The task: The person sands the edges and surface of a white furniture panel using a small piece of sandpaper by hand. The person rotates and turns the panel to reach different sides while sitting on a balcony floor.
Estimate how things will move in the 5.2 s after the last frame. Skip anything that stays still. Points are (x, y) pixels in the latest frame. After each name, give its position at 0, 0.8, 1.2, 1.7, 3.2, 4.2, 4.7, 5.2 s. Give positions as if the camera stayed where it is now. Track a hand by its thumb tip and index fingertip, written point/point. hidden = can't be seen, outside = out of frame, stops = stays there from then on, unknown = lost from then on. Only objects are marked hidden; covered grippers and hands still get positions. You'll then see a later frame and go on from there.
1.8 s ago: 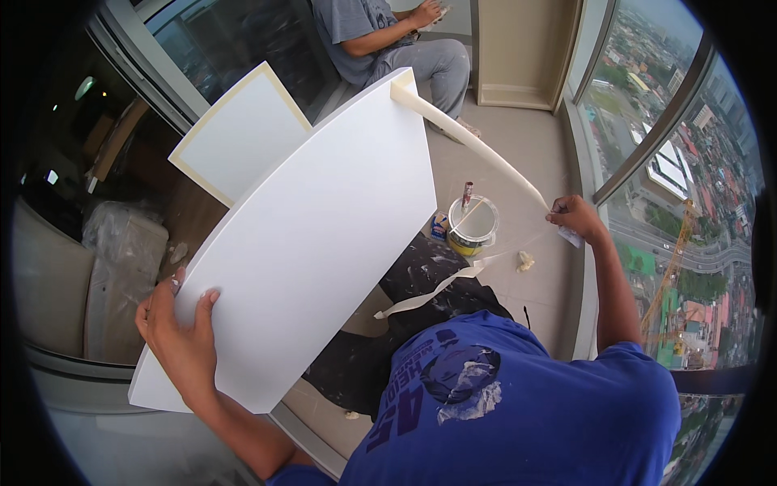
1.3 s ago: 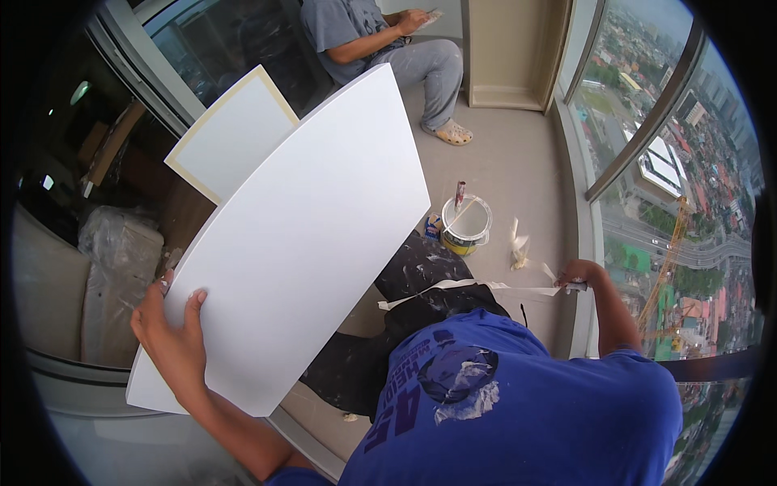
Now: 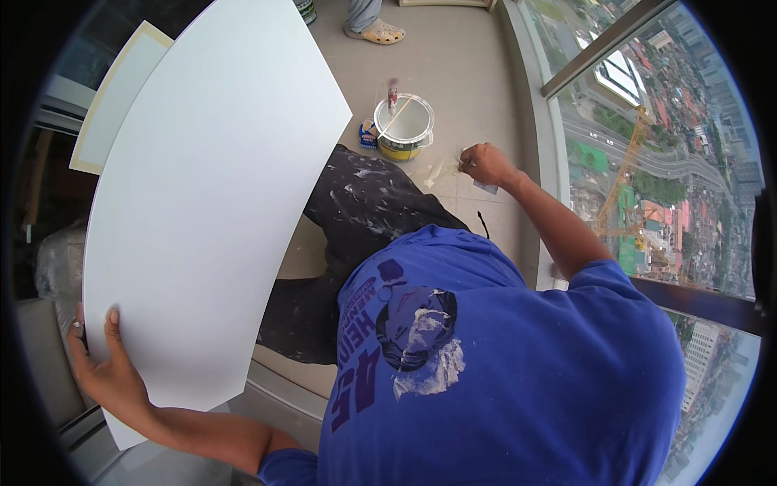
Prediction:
large white furniture panel: (206, 207) (207, 208) (200, 198) (207, 197) (203, 210) (198, 188) (195, 175) (201, 176)
strip of masking tape: (444, 169) (477, 160) stops
small gray piece of sandpaper: (486, 185) (509, 167) (508, 173) (504, 168) outside (218, 44) outside outside
left hand: (101, 311)/(80, 307) (109, 310)/(84, 307) (115, 310)/(86, 308) (103, 310)/(79, 306) (112, 306)/(87, 307) (116, 286)/(85, 283) stops
right hand: (462, 169)/(463, 164) (489, 155)/(500, 151) (499, 157)/(500, 155) (492, 154)/(499, 154) outside (234, 59)/(208, 36) (274, 13)/outside outside

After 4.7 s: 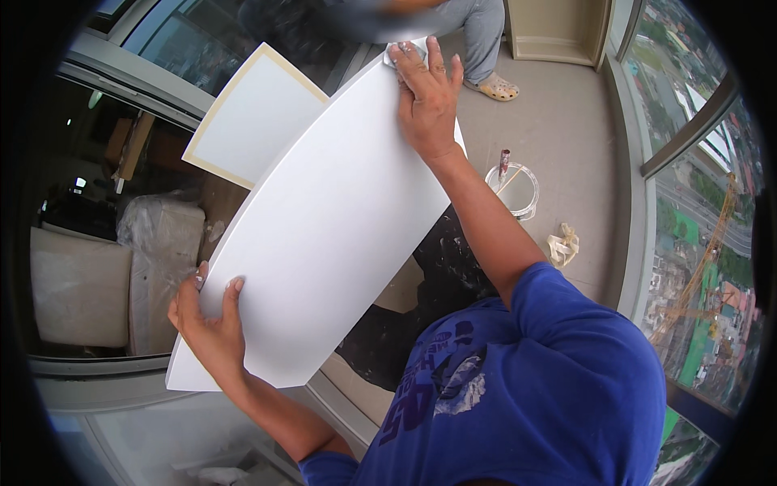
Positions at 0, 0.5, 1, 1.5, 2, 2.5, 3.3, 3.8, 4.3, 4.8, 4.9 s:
small gray piece of sandpaper: (404, 53) (419, 43) (383, 73) (422, 39) (415, 40) (401, 55) (365, 85) (374, 79) (447, 32) (418, 49) (403, 58)
right hand: (396, 83)/(379, 56) (416, 68)/(405, 38) (397, 87)/(383, 58) (422, 64)/(413, 36) (418, 70)/(403, 38) (407, 82)/(392, 52) (407, 85)/(373, 77) (420, 76)/(389, 68) (457, 49)/(443, 30) (423, 74)/(407, 51) (415, 81)/(397, 59)

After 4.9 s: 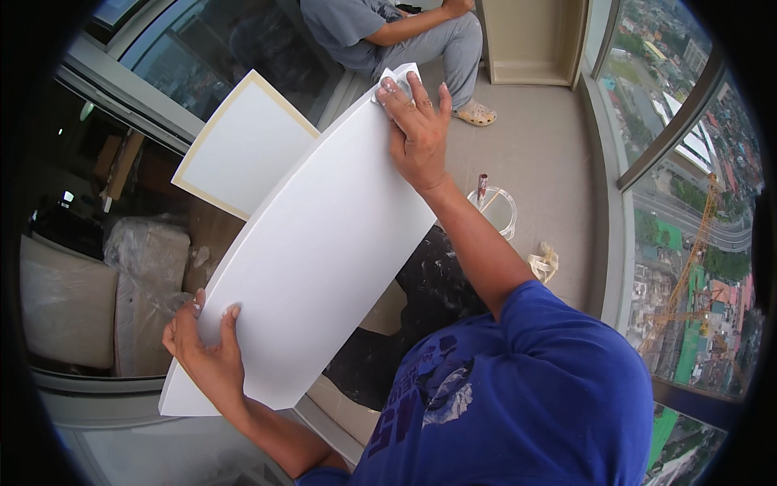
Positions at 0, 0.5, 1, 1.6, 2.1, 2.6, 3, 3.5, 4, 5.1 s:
large white furniture panel: (313, 247) (315, 244) (314, 245) (318, 244) (314, 245) (305, 252) (301, 256) (301, 257) (303, 258) (312, 256)
small gray piece of sandpaper: (388, 87) (405, 80) (410, 76) (411, 75) (418, 70) (351, 120) (336, 133) (378, 95) (375, 99) (291, 177)
right hand: (399, 109)/(383, 89) (401, 107)/(388, 85) (405, 100)/(394, 79) (411, 97)/(404, 74) (420, 92)/(408, 71) (355, 151)/(329, 136) (348, 159)/(319, 147) (381, 129)/(352, 112) (380, 131)/(349, 119) (336, 168)/(301, 172)

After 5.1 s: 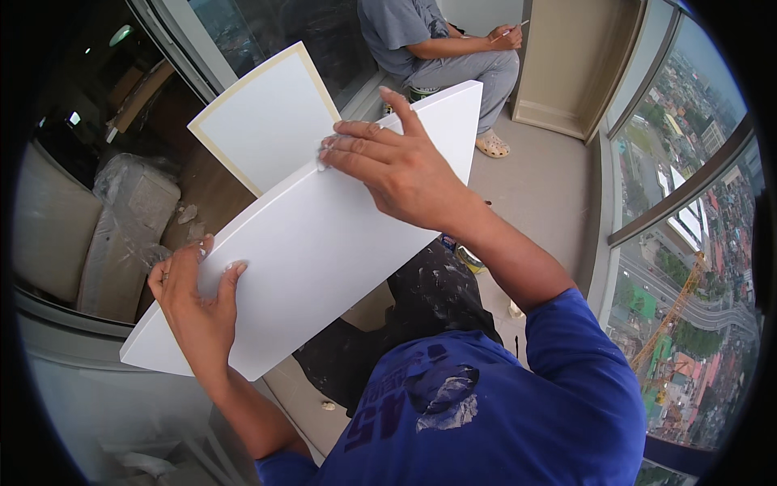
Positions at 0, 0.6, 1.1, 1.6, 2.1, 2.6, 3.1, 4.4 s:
large white furniture panel: (328, 233) (319, 238) (310, 240) (309, 248) (301, 264) (294, 260) (320, 244) (297, 257)
small gray piece of sandpaper: (330, 152) (445, 92) (404, 115) (441, 123) (333, 178) (338, 173) (440, 111) (388, 148)
right hand: (374, 156)/(341, 150) (465, 105)/(441, 95) (421, 125)/(403, 119) (437, 123)/(441, 106) (325, 176)/(326, 159) (328, 173)/(337, 153) (431, 109)/(434, 96) (392, 141)/(387, 131)

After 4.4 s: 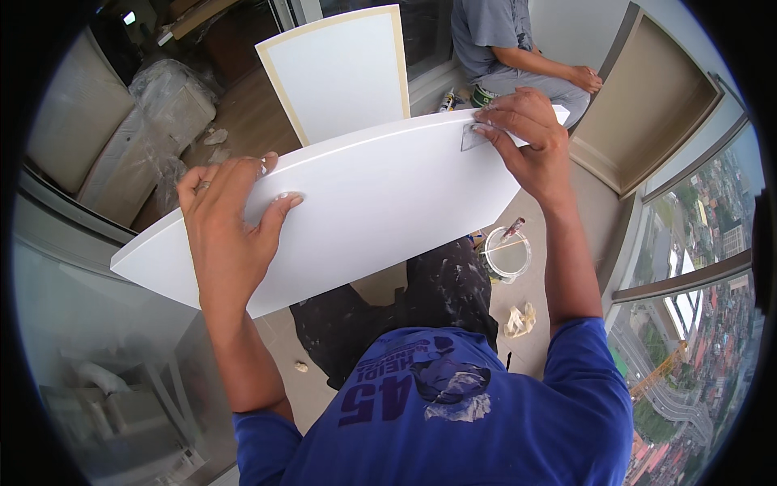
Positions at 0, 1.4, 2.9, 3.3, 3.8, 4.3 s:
large white furniture panel: (358, 204) (367, 201) (306, 224) (302, 221) (340, 210) (320, 219)
small gray piece of sandpaper: (477, 134) (522, 106) (354, 152) (421, 130) (364, 152) (355, 156)
right hand: (483, 129)/(484, 117) (528, 122)/(523, 108) (358, 146)/(362, 130) (415, 126)/(423, 114) (361, 146)/(367, 129) (356, 148)/(364, 132)

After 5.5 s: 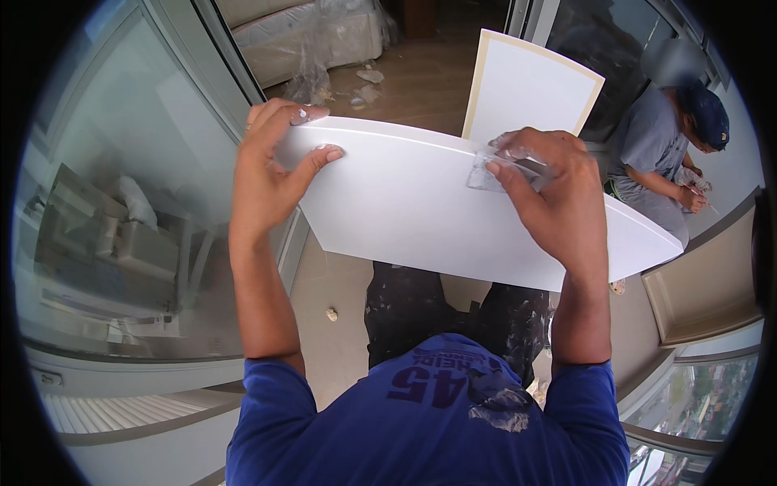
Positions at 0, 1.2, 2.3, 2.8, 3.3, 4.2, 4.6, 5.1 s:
large white furniture panel: (443, 204) (495, 217) (481, 210) (469, 207) (494, 212) (491, 211) (481, 207) (479, 209)
small gray piece of sandpaper: (492, 170) (588, 206) (527, 165) (541, 161) (366, 117) (370, 117) (606, 189) (580, 192)
left hand: (337, 154)/(321, 120) (332, 147)/(318, 113) (346, 147)/(329, 113) (337, 147)/(319, 116) (341, 143)/(325, 111) (342, 139)/(326, 106) (330, 137)/(313, 107) (346, 140)/(333, 104)
right hand: (500, 164)/(510, 158) (584, 197)/(591, 191) (544, 188)/(537, 174) (554, 184)/(547, 173) (401, 140)/(389, 131) (411, 142)/(392, 127) (617, 206)/(618, 195) (580, 188)/(591, 179)

